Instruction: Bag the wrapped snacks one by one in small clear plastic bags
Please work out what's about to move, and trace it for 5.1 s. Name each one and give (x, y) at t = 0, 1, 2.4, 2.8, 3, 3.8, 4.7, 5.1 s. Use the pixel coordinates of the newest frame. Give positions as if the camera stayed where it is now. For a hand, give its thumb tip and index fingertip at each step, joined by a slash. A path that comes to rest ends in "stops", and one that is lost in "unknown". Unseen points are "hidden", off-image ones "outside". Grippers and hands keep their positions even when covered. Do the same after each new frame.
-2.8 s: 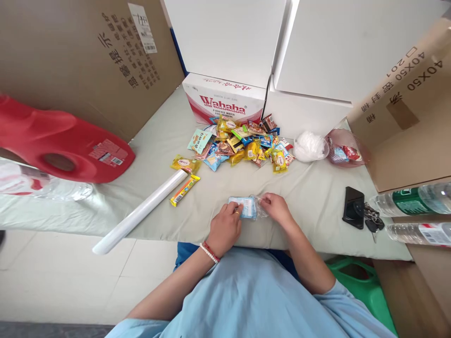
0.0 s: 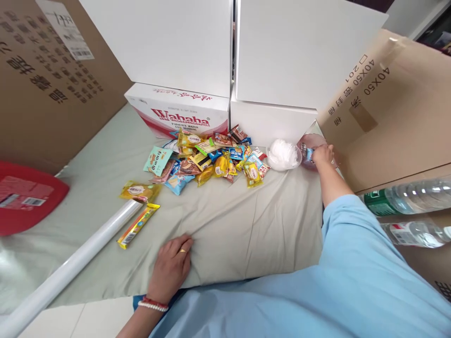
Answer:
clear plastic bag: hidden hidden (176, 271) (216, 244) (220, 243) (213, 245) (213, 251) (219, 245)
left hand: (186, 250)/(195, 242) (186, 250)/(194, 244) (179, 272)/(183, 258) (209, 246)/(208, 238) (199, 244)/(201, 245) (195, 237)/(196, 239) (192, 233)/(194, 236) (178, 237)/(181, 236)
right hand: (315, 144)/(314, 146) (295, 153)/(298, 150) (299, 164)/(295, 161) (221, 246)/(223, 245) (239, 237)/(242, 235) (258, 224)/(259, 221) (225, 254)/(225, 244) (243, 207)/(248, 206)

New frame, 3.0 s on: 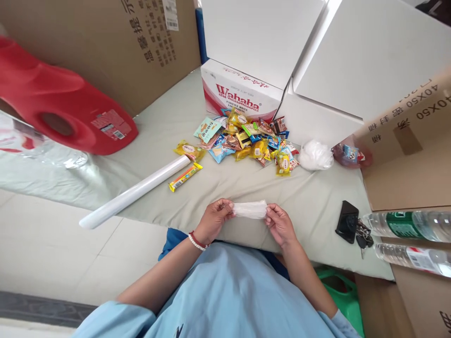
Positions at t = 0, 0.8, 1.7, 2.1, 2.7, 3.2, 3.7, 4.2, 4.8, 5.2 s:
clear plastic bag: (249, 209) (245, 209) (243, 214) (248, 211) (261, 208) (248, 200) (271, 204) (279, 203) (260, 205) (260, 211)
yellow wrapped cake: (283, 163) (283, 163) (283, 163) (283, 163) (288, 163) (280, 201) (308, 196) (326, 197) (295, 218) (310, 211)
left hand: (235, 204)/(232, 207) (234, 197)/(230, 201) (235, 192)/(230, 198) (221, 193)/(218, 195) (248, 202)/(253, 193) (233, 198)/(232, 182) (228, 200)/(230, 188) (268, 201)/(270, 186) (238, 205)/(240, 188) (238, 214)/(238, 191)
right hand: (267, 209)/(267, 210) (285, 204)/(284, 204) (251, 220)/(252, 213) (275, 187)/(276, 189) (286, 166)/(292, 160) (279, 203)/(277, 197) (309, 196)/(305, 194) (322, 197)/(326, 198) (291, 225)/(291, 216) (306, 215)/(306, 211)

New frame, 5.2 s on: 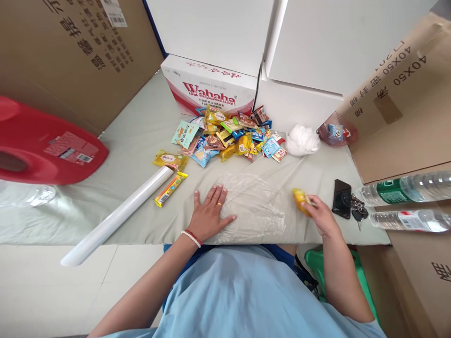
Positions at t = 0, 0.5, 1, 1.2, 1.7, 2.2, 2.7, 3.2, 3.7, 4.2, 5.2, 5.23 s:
clear plastic bag: (255, 207) (247, 221) (258, 217) (258, 216) (253, 221) (247, 221) (249, 216) (249, 205) (249, 199) (254, 203) (250, 205) (250, 205)
yellow wrapped cake: (302, 200) (248, 205) (252, 210) stops
light blue cracker packet: (271, 146) (271, 146) (272, 147) (269, 148) (256, 196) (245, 205) (252, 209) (254, 202) (254, 202) (256, 198) (244, 204) (244, 205)
left hand: (234, 215)/(230, 191) (234, 225)/(230, 196) (232, 227)/(230, 198) (231, 226)/(230, 199) (231, 226)/(230, 199) (231, 226)/(230, 200) (219, 232)/(229, 211) (213, 222)/(218, 222) (218, 204)/(223, 197) (238, 205)/(236, 200) (227, 202)/(231, 202) (227, 202)/(231, 202)
right hand: (300, 202)/(300, 198) (252, 201)/(250, 189) (270, 160)/(270, 152) (267, 155)/(269, 146) (264, 193)/(263, 195) (248, 213)/(239, 201) (247, 224)/(242, 207) (272, 223)/(266, 225) (262, 202)/(262, 204) (249, 191)/(251, 186) (248, 201)/(243, 197) (248, 200)/(243, 198)

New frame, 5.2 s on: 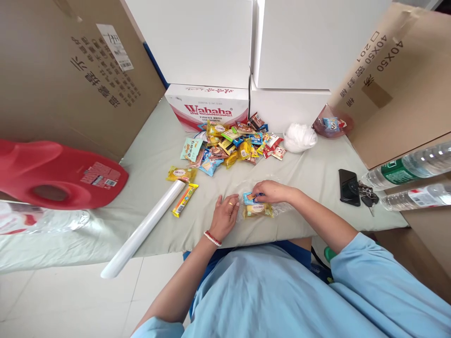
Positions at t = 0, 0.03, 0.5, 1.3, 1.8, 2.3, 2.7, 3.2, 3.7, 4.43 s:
clear plastic bag: (259, 204) (259, 204) (259, 205) (265, 209) (271, 201) (271, 200) (252, 208) (255, 211) (273, 204) (257, 205)
yellow wrapped cake: (257, 210) (257, 210) (257, 207) (267, 215) (272, 204) (273, 205) (273, 204) (273, 203) (273, 202) hidden
light blue cracker packet: (252, 198) (251, 198) (252, 196) (259, 209) (264, 201) (266, 205) (258, 207) (264, 209) (276, 200) (266, 201)
left hand: (237, 203)/(241, 203) (237, 203)/(241, 204) (238, 206)/(242, 206) (250, 204)/(254, 204) (251, 199)/(255, 200) (250, 200)/(248, 195) (244, 201)/(241, 193) (250, 209)/(244, 208) (256, 213)/(265, 208) (249, 211)/(254, 202)
right hand: (257, 201)/(251, 198) (257, 199)/(252, 199) (259, 191)/(252, 191) (261, 207)/(262, 202) (288, 197)/(290, 200) (261, 184)/(259, 183) (267, 213)/(254, 216) (266, 213)/(254, 219) (293, 210)/(285, 211) (258, 202)/(253, 202)

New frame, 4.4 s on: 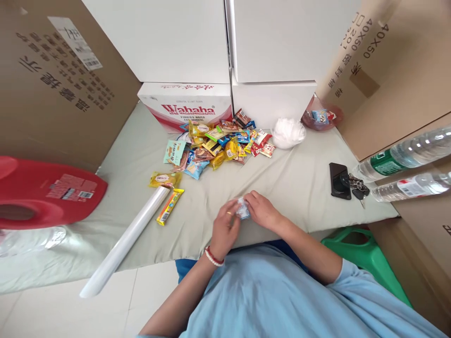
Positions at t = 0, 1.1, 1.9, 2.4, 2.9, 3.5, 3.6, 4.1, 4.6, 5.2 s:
clear plastic bag: (242, 208) (336, 113) (324, 108) (316, 105) stops
yellow wrapped cake: hidden (333, 114) (323, 109) (316, 105) stops
clear plastic bag: hidden hidden hidden (296, 127) (253, 200) (240, 205) (238, 207) (247, 202) (253, 210) (232, 206)
left hand: (237, 214)/(242, 204) (220, 227)/(225, 219) unknown
right hand: (247, 203)/(242, 204) (339, 109)/(343, 103) (325, 91)/(322, 93) (301, 124)/(300, 124) (258, 191)/(259, 189) (253, 203)/(246, 199) (248, 208)/(243, 208) (265, 194)/(269, 196) (274, 187)/(276, 190) (248, 192)/(244, 194)

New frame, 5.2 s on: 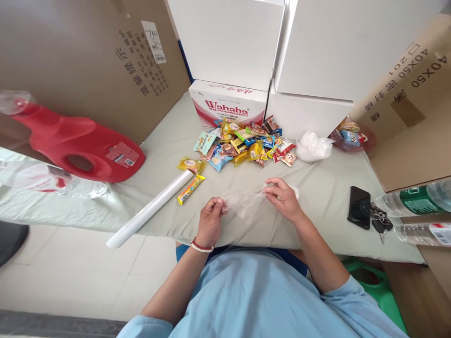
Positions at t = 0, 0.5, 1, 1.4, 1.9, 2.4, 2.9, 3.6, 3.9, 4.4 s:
clear plastic bag: (247, 204) (264, 207) (258, 214) (261, 215) (254, 214) (251, 216) (251, 219) (252, 224) stops
yellow wrapped cake: (256, 150) (256, 150) (256, 150) (256, 150) (253, 149) (284, 238) (244, 213) stops
left hand: (223, 200)/(224, 206) (223, 212)/(226, 213) (241, 207)/(244, 205) (238, 219)/(234, 200) (231, 246)/(230, 208) (226, 243)/(226, 204) unknown
right hand: (265, 195)/(260, 195) (298, 211)/(291, 205) (257, 220)/(253, 223) (271, 254)/(265, 256) (256, 151)/(251, 147) (293, 236)/(289, 233) (257, 211)/(252, 214) (222, 164)/(221, 167) (216, 150)/(218, 145) (234, 164)/(229, 159)

